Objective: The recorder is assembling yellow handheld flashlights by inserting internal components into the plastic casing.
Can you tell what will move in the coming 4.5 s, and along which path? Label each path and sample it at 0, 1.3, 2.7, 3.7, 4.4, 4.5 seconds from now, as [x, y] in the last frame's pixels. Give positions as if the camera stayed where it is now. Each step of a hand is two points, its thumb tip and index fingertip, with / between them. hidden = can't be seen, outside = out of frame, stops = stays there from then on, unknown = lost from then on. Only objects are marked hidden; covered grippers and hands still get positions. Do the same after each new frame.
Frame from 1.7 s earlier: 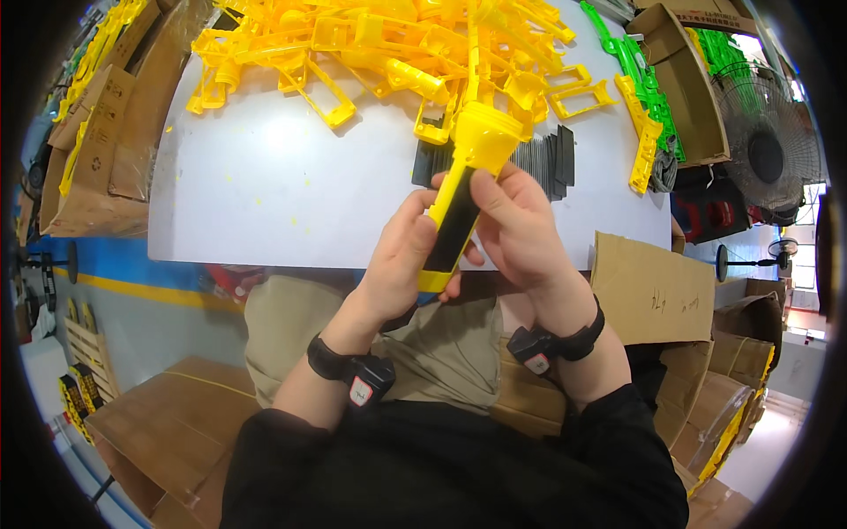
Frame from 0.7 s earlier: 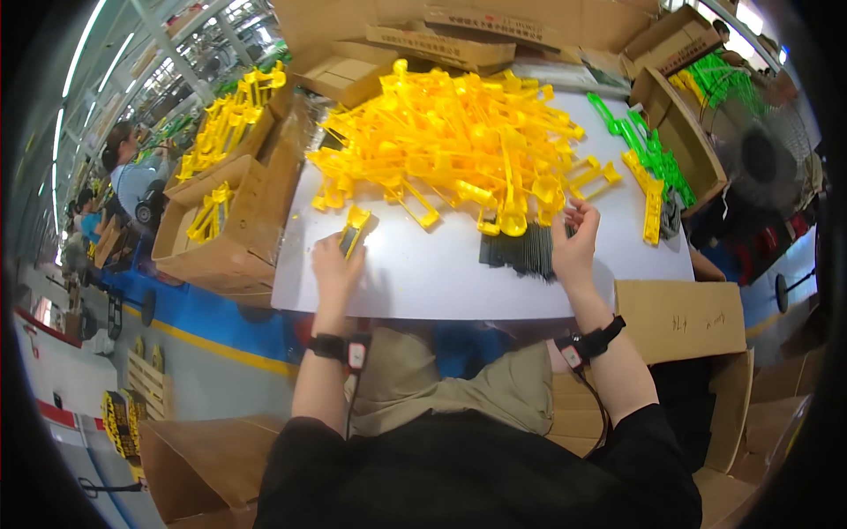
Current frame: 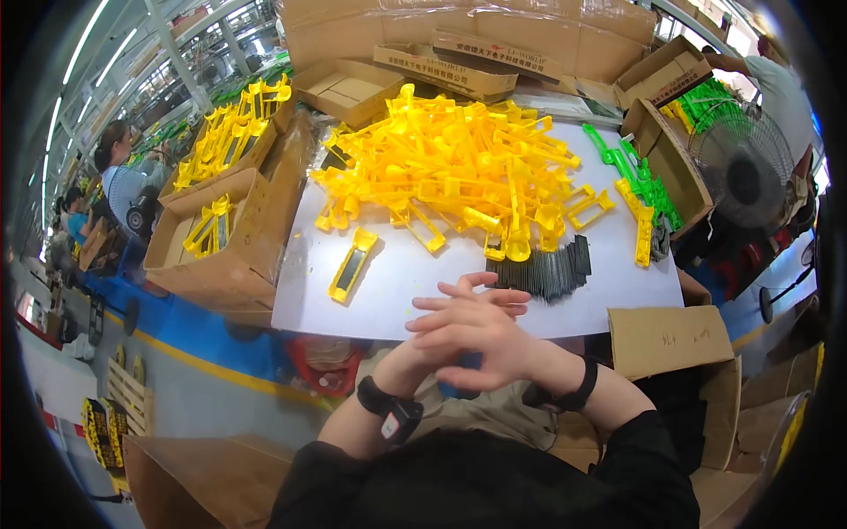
left hand: [491, 294]/[487, 258] [382, 278]/[415, 259] [477, 343]/[474, 295] [422, 304]/[458, 296] [405, 299]/[437, 289] [405, 296]/[432, 284]
right hand: [448, 371]/[425, 340] [441, 331]/[430, 298] [416, 388]/[405, 333] [429, 353]/[421, 308] [427, 333]/[416, 301] [435, 325]/[428, 294]

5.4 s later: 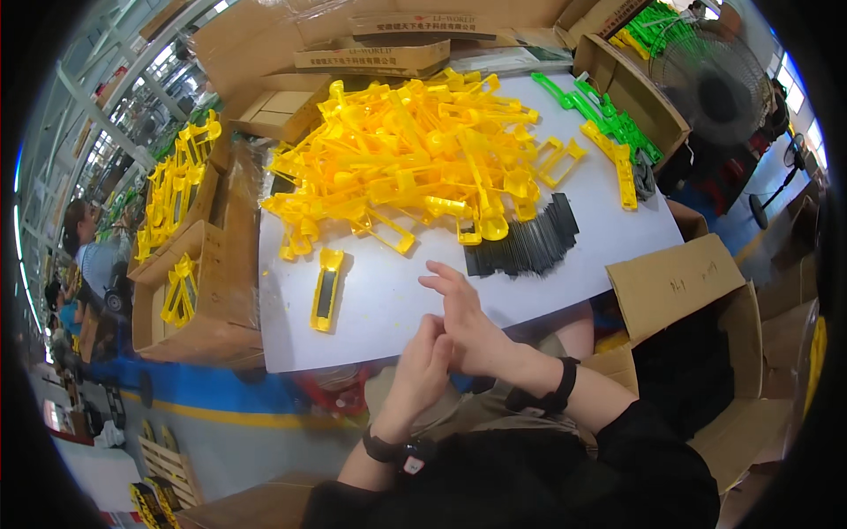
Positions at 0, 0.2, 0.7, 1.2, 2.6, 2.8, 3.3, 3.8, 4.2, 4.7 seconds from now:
black rectangular panel: hidden hidden hidden hidden hidden hidden hidden hidden [569, 211] [575, 182]
left hand: [453, 336]/[453, 328] [461, 345]/[451, 353] [426, 345]/[449, 335] [421, 344]/[451, 352] [465, 338]/[462, 299] [462, 326]/[464, 305] [471, 340]/[469, 312] [450, 310]/[446, 286] [413, 260]/[394, 234] [396, 264]/[388, 276]
right hand: [432, 336]/[427, 280] [424, 355]/[422, 293] [426, 346]/[406, 308] [418, 359]/[405, 328] [429, 379]/[439, 374] [433, 357]/[442, 356] [444, 344]/[449, 346] [436, 317]/[450, 310] [574, 212]/[587, 216] [574, 201]/[584, 190]

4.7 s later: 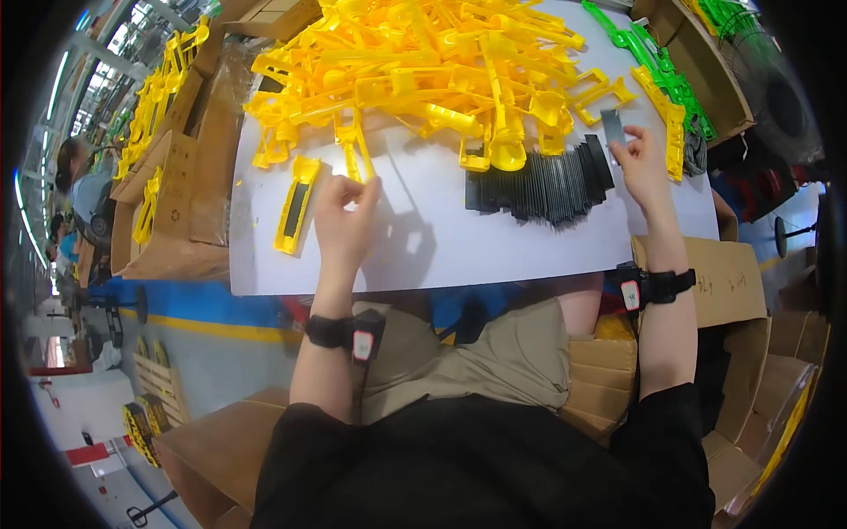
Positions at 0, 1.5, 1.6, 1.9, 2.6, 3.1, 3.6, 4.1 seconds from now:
yellow flashlight casing: [355, 148] [454, 218] [457, 216] [453, 215] [457, 217] [449, 219] [449, 223] [444, 226]
black rectangular panel: [613, 128] [487, 226] [486, 226] [475, 221] [477, 223] [474, 232] stops
left hand: [375, 183]/[365, 198] [475, 205]/[477, 214] [473, 203]/[477, 215] [463, 199]/[472, 193] [469, 197]/[482, 190] [459, 194]/[478, 188] [459, 197]/[478, 191] [451, 192]/[470, 196]
right hand: [608, 149]/[622, 140] [485, 236]/[479, 217] [485, 234]/[480, 216] [475, 253]/[473, 206] [462, 259]/[476, 177] [453, 288]/[473, 178] [451, 285]/[472, 184] [448, 291]/[470, 188]

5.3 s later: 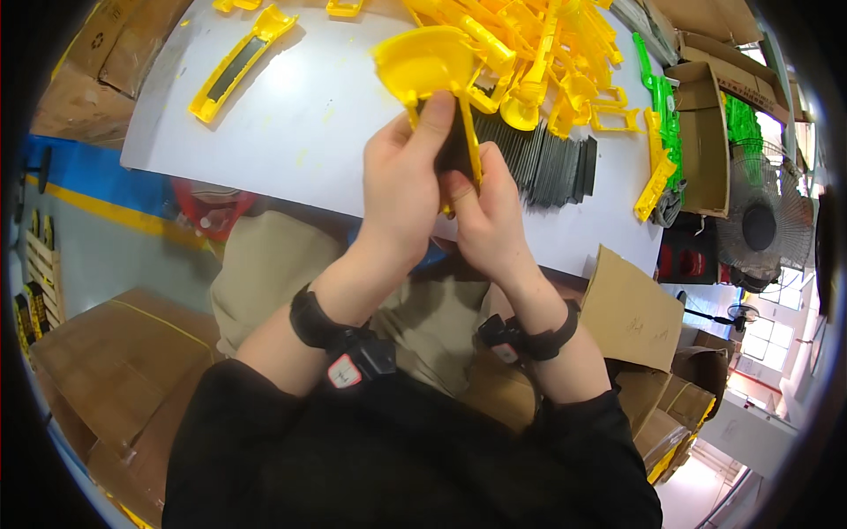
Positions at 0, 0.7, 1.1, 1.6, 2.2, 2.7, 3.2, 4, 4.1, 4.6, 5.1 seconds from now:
yellow flashlight casing: [441, 122] [442, 114] [436, 113] [456, 104] [440, 108] [450, 110] [445, 123] [445, 119] [437, 120] [440, 119] [429, 115]
black rectangular panel: [453, 140] [455, 134] [449, 130] [458, 110] [442, 119] [451, 120] [455, 136] [454, 133] [445, 137] [448, 135] [437, 133]
left hand: [438, 95]/[463, 125] [442, 89]/[462, 122] [430, 83]/[455, 114] [459, 105]/[463, 117] [450, 130]/[447, 112] [446, 170]/[445, 121] [441, 97]/[459, 114] [435, 86]/[458, 121] [430, 86]/[452, 120] [422, 80]/[452, 122] [407, 81]/[438, 121]
right hand: [450, 168]/[455, 168] [451, 166]/[463, 160] [447, 162]/[458, 158] [454, 148]/[458, 147] [464, 168]/[455, 154] [468, 167]/[467, 153] [451, 170]/[465, 161] [447, 165]/[464, 148] [443, 168]/[461, 150] stops

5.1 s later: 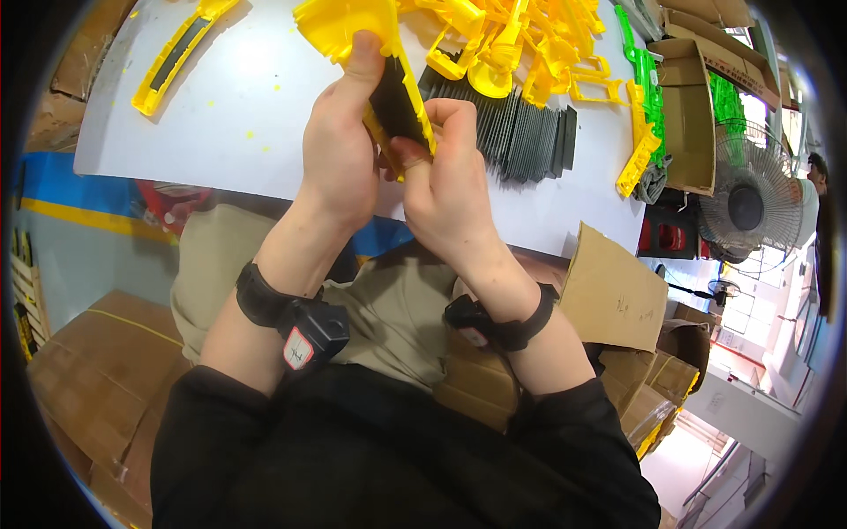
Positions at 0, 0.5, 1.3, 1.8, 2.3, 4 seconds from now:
yellow flashlight casing: [384, 82] [422, 79] [431, 73] [449, 114] [466, 146] [110, 45]
black rectangular panel: [394, 102] [418, 89] [427, 83] [440, 112] [458, 152] [109, 56]
left hand: [356, 43]/[395, 87] [415, 105]/[411, 85] [408, 137]/[416, 101] [403, 117]/[433, 59] [458, 127]/[469, 111] [82, 86]/[80, 84]
right hand: [398, 143]/[419, 122] [429, 141]/[432, 116] [431, 139]/[444, 116] [472, 134]/[524, 76] [477, 135]/[468, 101] [441, 144]/[439, 130]

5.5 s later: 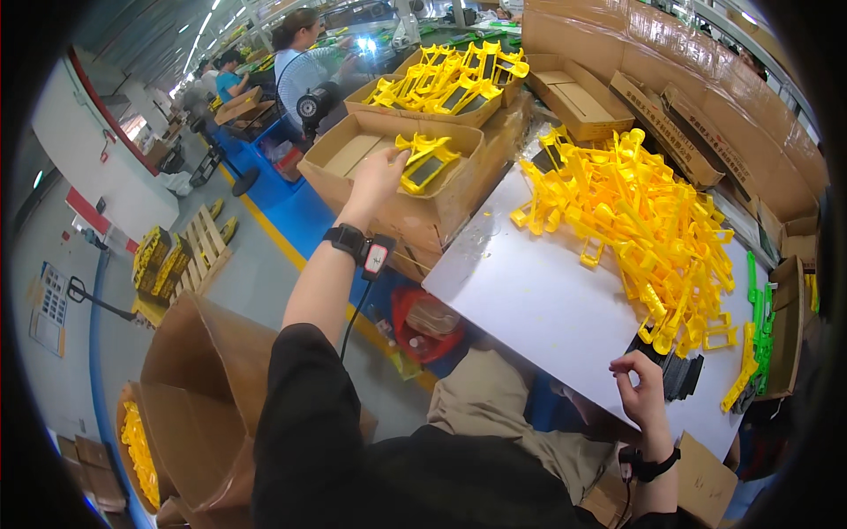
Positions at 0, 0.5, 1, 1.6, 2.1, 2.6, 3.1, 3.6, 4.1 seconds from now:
yellow flashlight casing: [650, 297] [650, 297] [650, 297] [650, 297] [650, 297] [650, 297] [650, 297] [655, 291] [624, 295]
right hand: [620, 373]/[616, 368] [435, 496]/outside [523, 410]/[523, 400] [483, 445]/[481, 447] [504, 416]/[504, 415] [557, 421]/[557, 406] [679, 366]/[696, 366] [678, 366]/[689, 367] [694, 355]/[699, 354]

